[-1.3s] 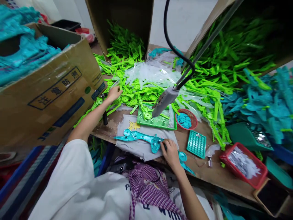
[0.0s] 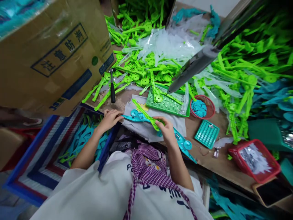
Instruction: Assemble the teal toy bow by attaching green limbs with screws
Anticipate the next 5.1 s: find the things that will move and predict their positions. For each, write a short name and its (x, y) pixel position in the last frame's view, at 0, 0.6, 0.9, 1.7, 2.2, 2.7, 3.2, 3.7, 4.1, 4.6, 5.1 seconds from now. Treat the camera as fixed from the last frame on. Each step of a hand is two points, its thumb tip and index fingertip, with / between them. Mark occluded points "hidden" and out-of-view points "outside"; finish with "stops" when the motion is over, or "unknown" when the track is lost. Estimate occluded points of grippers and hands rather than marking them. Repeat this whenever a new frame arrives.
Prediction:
teal toy bow body: (158, 125) (155, 125) (155, 125) (162, 126) (166, 122) (167, 122) (164, 124) (159, 122) stops
green bow limb: (146, 115) (142, 114) (139, 111) (128, 107) (130, 108) stops
left hand: (122, 116)/(123, 114) (119, 113)/(119, 113) (117, 116)/(117, 118) (125, 123)/(126, 125) (129, 129)/(130, 130) (131, 124)/(131, 122) (130, 123)/(131, 124) (128, 110)/(128, 107) (132, 114)/(134, 110) stops
right hand: (155, 121)/(153, 119) (153, 121)/(151, 119) (148, 119)/(146, 117) (133, 111)/(133, 112) (135, 113)/(136, 115) (141, 122)/(140, 124) (126, 123)/(125, 120) (130, 103)/(131, 105) (130, 98)/(130, 100) (128, 100)/(131, 101) (127, 100)/(131, 100)

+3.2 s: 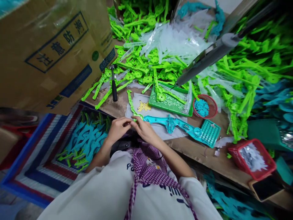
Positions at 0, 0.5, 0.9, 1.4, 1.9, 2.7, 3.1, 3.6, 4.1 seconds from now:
left hand: (133, 123)/(134, 123) (131, 109)/(130, 106) (134, 113)/(136, 108) (134, 113)/(136, 109) (135, 113)/(136, 109) (136, 114)/(138, 110) (135, 113)/(137, 110) (128, 103)/(131, 99) (130, 97)/(132, 96)
right hand: (130, 122)/(128, 119) (133, 101)/(133, 104) (132, 97)/(132, 99) (130, 98)/(133, 100) (129, 98)/(133, 99) (130, 99)/(133, 101) (130, 98)/(133, 100) (133, 100)/(134, 102) (128, 102)/(128, 101)

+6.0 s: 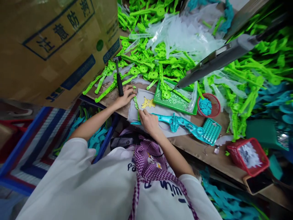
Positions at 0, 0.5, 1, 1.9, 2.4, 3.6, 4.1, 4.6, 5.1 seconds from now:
left hand: (134, 95)/(136, 94) (136, 104)/(137, 103) (136, 106)/(138, 108) (133, 107)/(137, 111) (134, 108)/(138, 111) (151, 118)/(149, 119) (151, 118)/(152, 118) stops
right hand: (140, 115)/(138, 110) (139, 114)/(138, 111) (145, 116)/(141, 112) (148, 118)/(142, 113) (154, 124)/(148, 118) (157, 120)/(153, 118) (158, 118)/(155, 117) (164, 117)/(164, 119) (166, 117)/(164, 118)

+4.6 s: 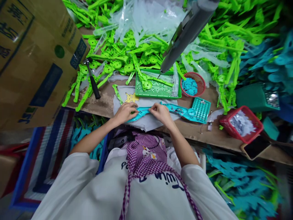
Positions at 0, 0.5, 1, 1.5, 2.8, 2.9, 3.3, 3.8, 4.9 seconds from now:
teal toy bow body: (163, 109) (164, 109) (166, 110) (163, 113) (170, 116) (170, 114) (170, 115) (168, 118) (171, 116)
green bow limb: (122, 101) (122, 100) (122, 100) (123, 103) (127, 105) stops
clear plastic limb cover: hidden hidden hidden hidden (123, 81) (123, 80) (113, 66) (118, 101) (123, 105)
left hand: (137, 113)/(139, 113) (137, 113)/(139, 113) (138, 113)/(139, 114) (117, 116)/(118, 111) (120, 83)/(122, 81) (119, 85)/(120, 83) (111, 70)/(109, 64) (123, 108)/(118, 105) (127, 108)/(119, 96)
right hand: (150, 109)/(151, 111) (152, 108)/(151, 109) (152, 108)/(152, 110) (132, 113)/(131, 109) (139, 113)/(136, 109) (139, 113)/(136, 109) (138, 113)/(136, 109) (134, 96)/(129, 90) (137, 111)/(135, 109)

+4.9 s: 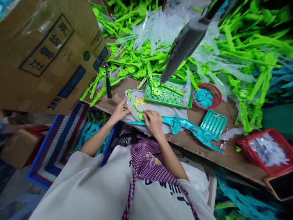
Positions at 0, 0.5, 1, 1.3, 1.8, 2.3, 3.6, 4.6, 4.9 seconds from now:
left hand: (134, 109)/(128, 98) (133, 109)/(130, 96) (133, 110)/(129, 96) (131, 106)/(129, 98) (130, 106)/(129, 97) (129, 105)/(128, 93) (128, 103)/(122, 91) (121, 102)/(119, 96) (120, 101)/(118, 96)
right hand: (143, 114)/(142, 112) (143, 114)/(142, 112) (143, 114)/(142, 112) (142, 114)/(142, 112) (142, 114)/(142, 112) (140, 115)/(139, 113) (176, 99)/(173, 99) (182, 119)/(180, 116) (206, 133)/(202, 129)

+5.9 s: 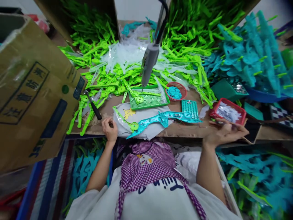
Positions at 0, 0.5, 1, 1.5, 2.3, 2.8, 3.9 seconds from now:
small thin screwdriver: (220, 124) (172, 134) (127, 115) (128, 115) (129, 115) (131, 114) (132, 115)
left hand: (113, 121)/(111, 119) (114, 121)/(111, 117) (126, 123)/(118, 112) stops
right hand: (228, 123)/(229, 126) (173, 131)/(172, 129) (128, 110)/(128, 109) (125, 108)/(124, 109) (124, 111)/(123, 112) (126, 112)/(125, 114) (128, 113)/(127, 114)

